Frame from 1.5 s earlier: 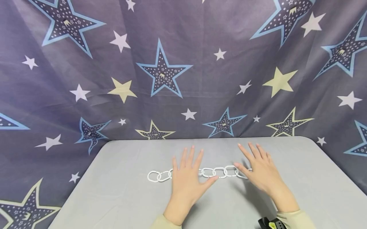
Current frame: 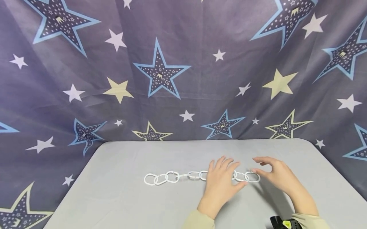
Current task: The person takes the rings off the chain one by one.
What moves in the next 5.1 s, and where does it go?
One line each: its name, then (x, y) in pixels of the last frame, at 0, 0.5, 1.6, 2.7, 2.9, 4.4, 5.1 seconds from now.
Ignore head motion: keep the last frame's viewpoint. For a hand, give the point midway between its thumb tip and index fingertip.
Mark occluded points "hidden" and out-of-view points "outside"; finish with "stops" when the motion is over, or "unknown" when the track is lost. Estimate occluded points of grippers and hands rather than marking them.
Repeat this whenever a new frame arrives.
white plastic ring: (252, 177) (252, 177) (252, 175) (249, 174) (248, 173) (242, 167) (240, 167)
white plastic ring: (241, 177) (241, 177) (243, 178) (240, 178) (239, 176) (235, 168) (234, 167)
left hand: (238, 171) (241, 176) (239, 180) (234, 179) (233, 177) (227, 166) (226, 166)
right hand: (248, 164) (250, 175) (250, 183) (248, 179) (248, 177) (242, 166) (241, 168)

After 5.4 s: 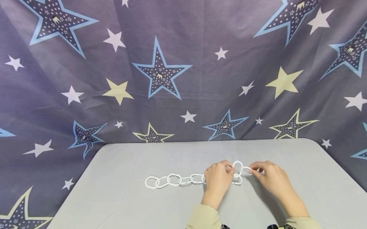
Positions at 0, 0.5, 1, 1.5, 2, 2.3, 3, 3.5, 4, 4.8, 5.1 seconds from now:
white plastic ring: (247, 171) (246, 170) (246, 170) (246, 170) (247, 170) (248, 171) (253, 173) (256, 173) (258, 173) (256, 171) (254, 167)
right hand: (245, 169) (244, 169) (244, 168) (244, 168) (245, 169) (246, 168) (248, 168) (251, 169) (252, 167) (252, 165) (250, 162)

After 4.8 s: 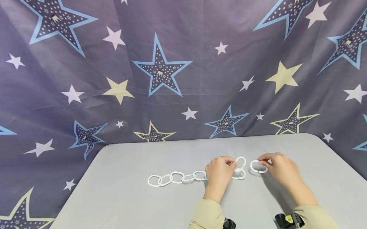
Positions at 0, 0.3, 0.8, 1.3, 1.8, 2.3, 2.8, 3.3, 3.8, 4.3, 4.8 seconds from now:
white plastic ring: (259, 167) (257, 163) (255, 155) (252, 149) (249, 149) stops
right hand: (254, 161) (252, 157) (250, 150) (247, 144) (244, 146) (244, 147) (245, 148) (245, 148) (243, 152) (239, 157) (235, 163)

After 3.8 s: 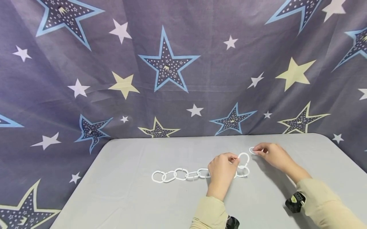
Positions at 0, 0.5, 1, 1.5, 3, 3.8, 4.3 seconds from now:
white plastic ring chain: (201, 174) (201, 174) (200, 173) (200, 174) (198, 174) (195, 174) (191, 174)
white plastic ring: (243, 160) (243, 162) (244, 162) (244, 161) (238, 157) (237, 159) (234, 161)
left hand: (235, 158) (235, 159) (236, 159) (235, 158) (229, 155) (228, 156) (226, 159)
right hand: (249, 151) (245, 156) (240, 162) (237, 164) (231, 165) stops

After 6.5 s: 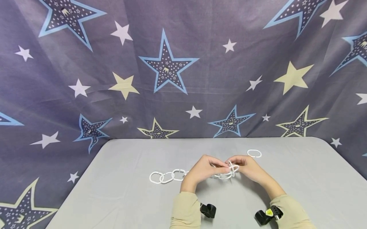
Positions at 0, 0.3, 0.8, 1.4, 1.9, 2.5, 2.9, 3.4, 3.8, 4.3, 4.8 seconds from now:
white plastic ring chain: (185, 174) (185, 174) (185, 174) (186, 174) (190, 175) (192, 175) (205, 174) (206, 174) (208, 174) (212, 174) (217, 174)
white plastic ring: (232, 169) (233, 169) (232, 169) (234, 170) (234, 159) (234, 155) (233, 154) (231, 152) (229, 153) (231, 153) (233, 153)
left hand: (225, 168) (225, 169) (226, 169) (226, 168) (227, 156) (227, 151) (227, 149) (226, 146) (225, 149) (226, 149) (228, 148)

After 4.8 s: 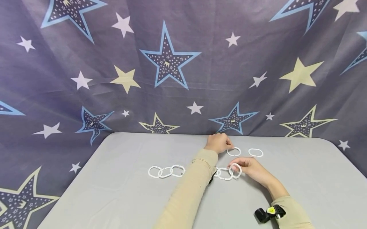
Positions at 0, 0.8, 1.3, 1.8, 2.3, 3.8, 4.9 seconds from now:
white plastic ring chain: (216, 172) (210, 171) (201, 171) (201, 171) (208, 174) (208, 174) (200, 175)
left hand: (229, 147) (228, 145) (224, 154) (220, 165) (221, 169) (220, 167) (217, 163)
right hand: (226, 166) (226, 166) (227, 166) (227, 166) (227, 166) (225, 165) (221, 161)

